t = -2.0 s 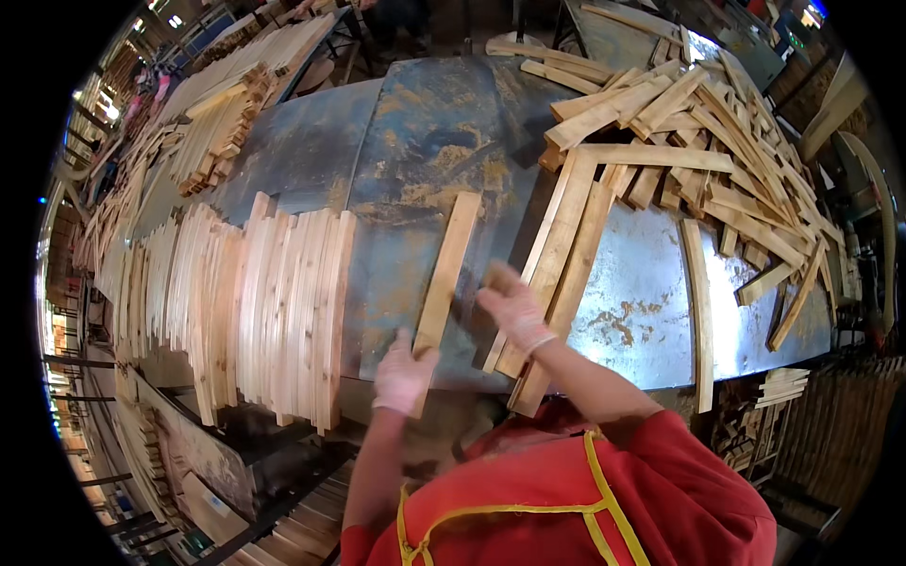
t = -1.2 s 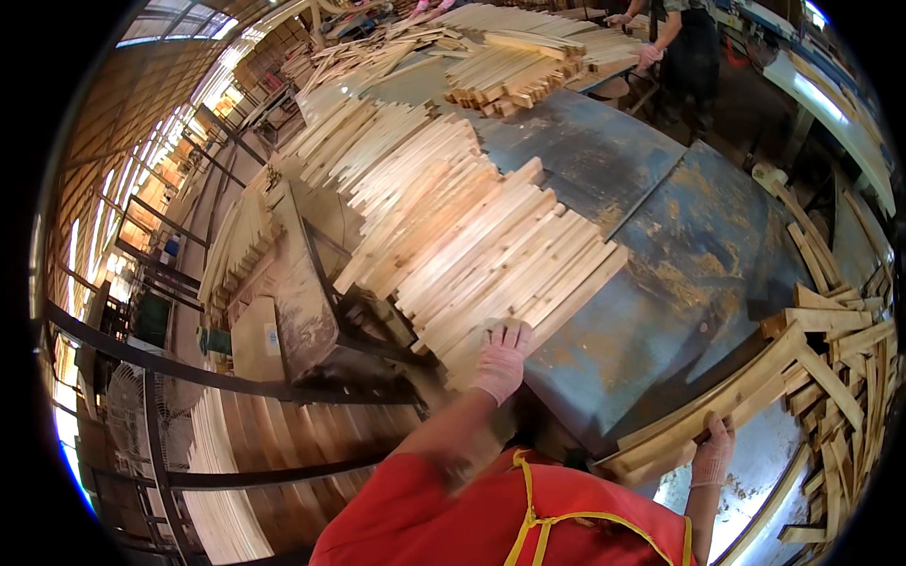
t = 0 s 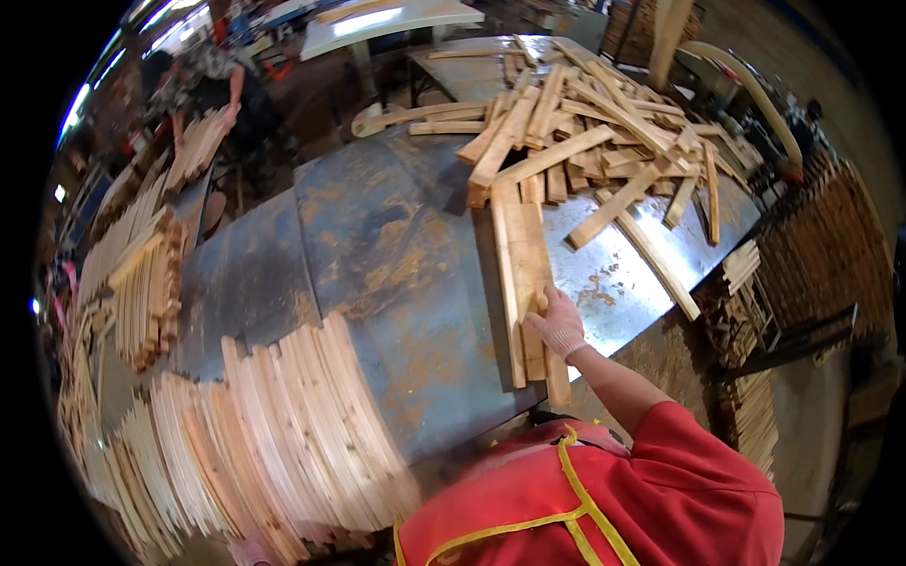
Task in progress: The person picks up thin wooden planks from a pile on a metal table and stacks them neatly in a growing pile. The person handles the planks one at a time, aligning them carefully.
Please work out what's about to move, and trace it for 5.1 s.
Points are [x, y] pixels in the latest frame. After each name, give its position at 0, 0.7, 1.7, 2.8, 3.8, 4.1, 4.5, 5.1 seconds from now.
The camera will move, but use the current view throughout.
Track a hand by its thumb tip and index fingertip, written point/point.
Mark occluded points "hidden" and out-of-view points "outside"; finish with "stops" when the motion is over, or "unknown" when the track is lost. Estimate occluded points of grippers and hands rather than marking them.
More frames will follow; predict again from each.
bunch of wooden planks: [522, 290] [495, 299] [411, 378] [389, 404] hidden hidden hidden hidden
thin wooden plank: hidden [507, 285] [507, 285] [486, 304] [407, 394] hidden hidden hidden
thin wooden plank: hidden hidden [521, 275] [521, 275] [521, 275] [517, 268] [473, 349] [425, 403]
thin wooden plank: [655, 265] [655, 265] [655, 265] [602, 284] hidden hidden hidden hidden
thin wooden plank: [616, 208] [616, 208] [616, 208] [616, 208] [576, 235] [564, 244] [513, 301] [429, 396]
left hand: [244, 533]/[223, 528] [509, 377]/[478, 362] [456, 443]/[412, 432] [511, 382]/[477, 366] [484, 414]/[446, 391] [535, 354]/[503, 328] [522, 435]/[493, 426] [436, 504]/[442, 498]
right hand: [532, 315]/[550, 289] [507, 349]/[509, 334] [425, 401]/[430, 382] [592, 290]/[590, 283] [556, 246]/[549, 219] [584, 248]/[576, 233] [515, 309]/[510, 311] [434, 396]/[437, 392]

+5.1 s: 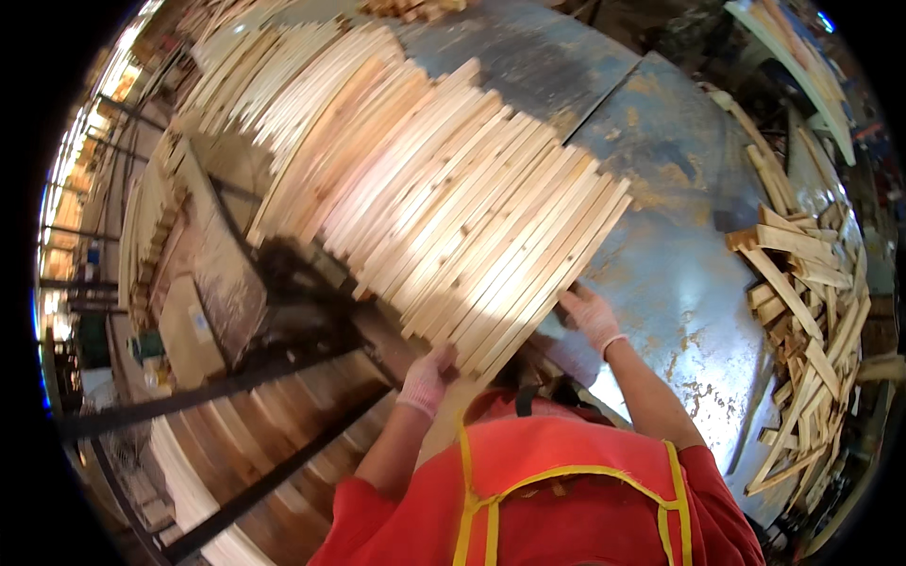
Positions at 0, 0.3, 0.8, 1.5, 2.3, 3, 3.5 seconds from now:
thin wooden plank: hidden hidden hidden hidden [772, 382] [662, 326] [567, 241]
left hand: [441, 343]/[448, 344] [425, 348]/[433, 354] [436, 353]/[448, 355] [461, 289]/[443, 252] [612, 372]/[629, 327] [498, 288]/[481, 242] [547, 345]/[539, 314]
right hand: [561, 290]/[559, 289] [556, 298]/[560, 291] [590, 239]/[616, 225] [544, 267]/[558, 242] [780, 381]/[788, 389] [663, 336]/[670, 329] [563, 295]/[563, 285]

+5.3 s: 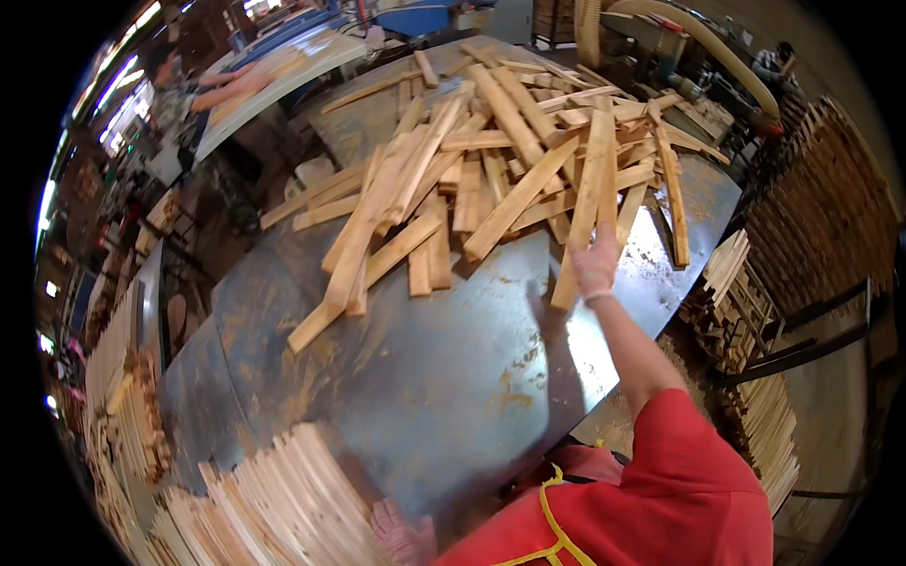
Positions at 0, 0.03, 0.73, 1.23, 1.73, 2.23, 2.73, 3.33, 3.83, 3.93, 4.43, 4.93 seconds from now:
pair of wooden planks: [590, 198] [600, 200] [453, 333] [361, 496] [347, 477] hidden hidden hidden hidden hidden hidden hidden
thin wooden plank: hidden hidden hidden [559, 227] [569, 241] [562, 315] [523, 352] [368, 455] [370, 483] [370, 483] [370, 483] hidden
thin wooden plank: [674, 198] [674, 198] [674, 198] [674, 198] [674, 198] [683, 182] [587, 274] hidden hidden hidden hidden hidden
thin wooden plank: hidden hidden hidden hidden [663, 176] [663, 176] [663, 176] [663, 176] [659, 176] [663, 173] [545, 301] [254, 557]
left hand: [426, 523]/[388, 503] [432, 513]/[395, 490] [491, 425]/[433, 401] [413, 533]/[371, 530] [442, 477]/[401, 452] [543, 406]/[503, 367] [527, 449]/[513, 423] [433, 526]/[399, 520] [451, 509]/[414, 500] [477, 490]/[439, 475] [533, 408]/[487, 393] [311, 565]/[306, 565]
right hand: [561, 254]/[587, 233] [585, 234]/[615, 218] [465, 400]/[462, 380] [461, 461]/[448, 446] [569, 239]/[570, 235] [674, 240]/[694, 230] [572, 384]/[557, 350] [510, 438]/[498, 414] [644, 225]/[662, 227] [643, 220]/[653, 223] [534, 414]/[522, 403] [484, 455]/[466, 432]

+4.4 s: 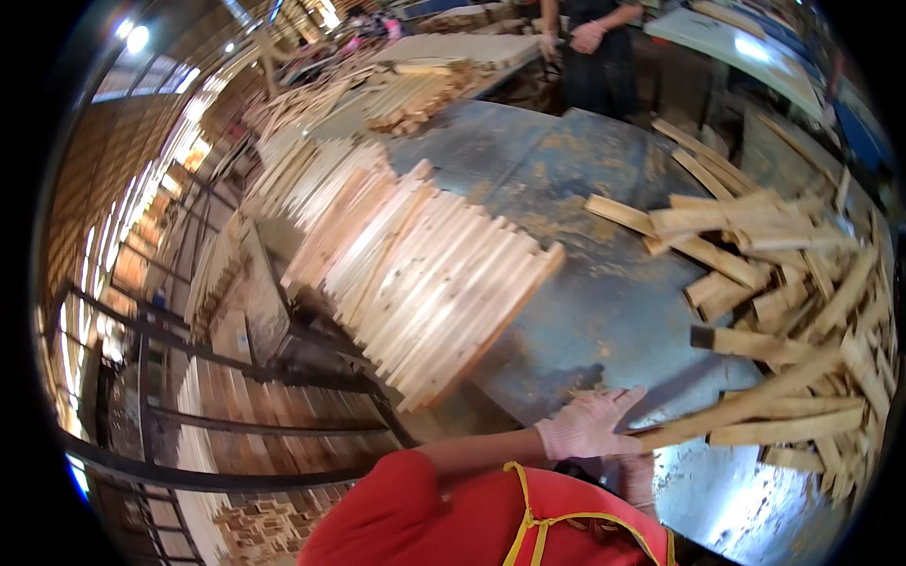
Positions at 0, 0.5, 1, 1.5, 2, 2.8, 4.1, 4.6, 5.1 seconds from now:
thin wooden plank: [736, 408] [378, 230] hidden hidden hidden hidden hidden hidden hidden
pair of wooden planks: hidden hidden [794, 423] [799, 420] [688, 382] [618, 350] [529, 325] hidden hidden
thin wooden plank: hidden hidden hidden hidden hidden [707, 376] [693, 315] [583, 356] [528, 357]
left hand: [635, 438]/[636, 391] [389, 283]/[385, 279] [385, 290]/[364, 272] [435, 314]/[415, 280] [590, 423]/[601, 373] [524, 372]/[524, 331] [491, 383]/[484, 345] [434, 433]/[439, 438] [414, 425]/[429, 435]
right hand: [619, 442]/[624, 429] [567, 410]/[584, 387] [598, 424]/[613, 408] [813, 421]/[807, 416] [636, 405]/[645, 396] [685, 392]/[686, 390] [708, 319]/[709, 294] [580, 349]/[587, 360] [529, 352]/[540, 347]

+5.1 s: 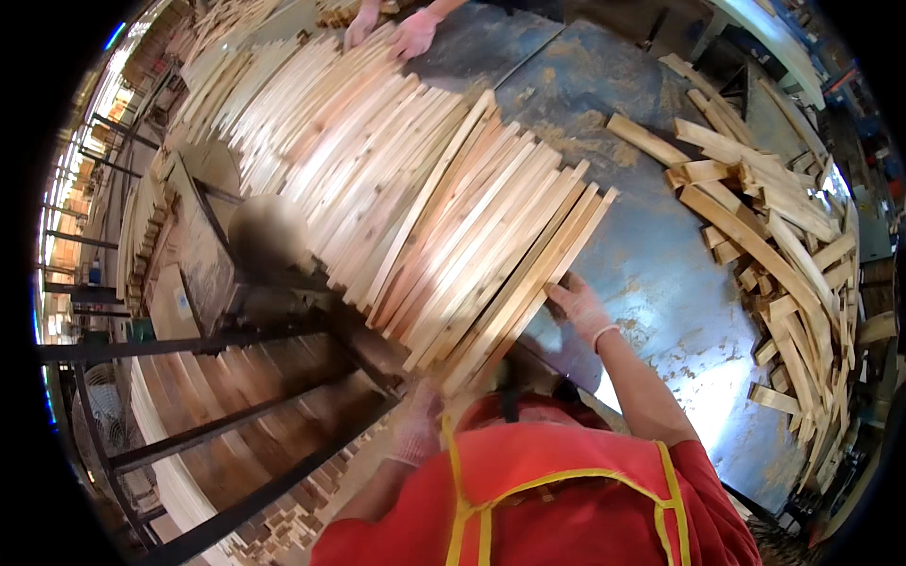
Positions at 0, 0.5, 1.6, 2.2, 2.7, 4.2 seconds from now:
thin wooden plank: [545, 290] [564, 275] hidden hidden hidden hidden
thin wooden plank: [757, 248] [757, 248] [725, 268] [525, 300] [529, 297] hidden
thin wooden plank: hidden hidden hidden [691, 287] [631, 294] hidden
left hand: [421, 384]/[435, 390] [511, 327]/[510, 288] [404, 278]/[380, 246] [433, 366]/[449, 378] [457, 306]/[457, 262] [348, 299]/[381, 305]
right hand: [548, 286]/[551, 276] [553, 283]/[563, 264] [743, 281]/[745, 265] [599, 283]/[608, 269] [629, 314]/[637, 297] [493, 212]/[482, 172]

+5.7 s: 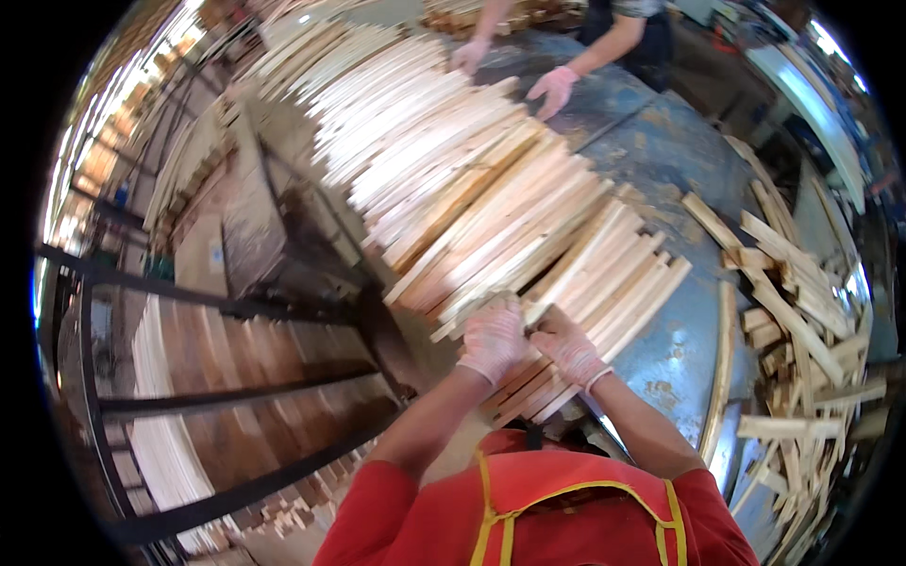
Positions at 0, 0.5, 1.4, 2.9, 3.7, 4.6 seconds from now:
thin wooden plank: hidden [702, 335] [638, 337] hidden hidden hidden
thin wooden plank: hidden [778, 425] [716, 385] hidden hidden hidden
thin wooden plank: hidden hidden hidden [759, 411] [675, 405] [653, 342]
left hand: [533, 335]/[516, 301] [569, 346]/[567, 303] [613, 370]/[612, 352] [658, 426]/[662, 383] [623, 442]/[636, 395] [617, 382]/[611, 358]
right hand: [534, 339]/[533, 319] [690, 403]/[716, 379] [711, 415]/[723, 395] [679, 415]/[676, 401] [757, 420]/[754, 422] [617, 406]/[620, 398]

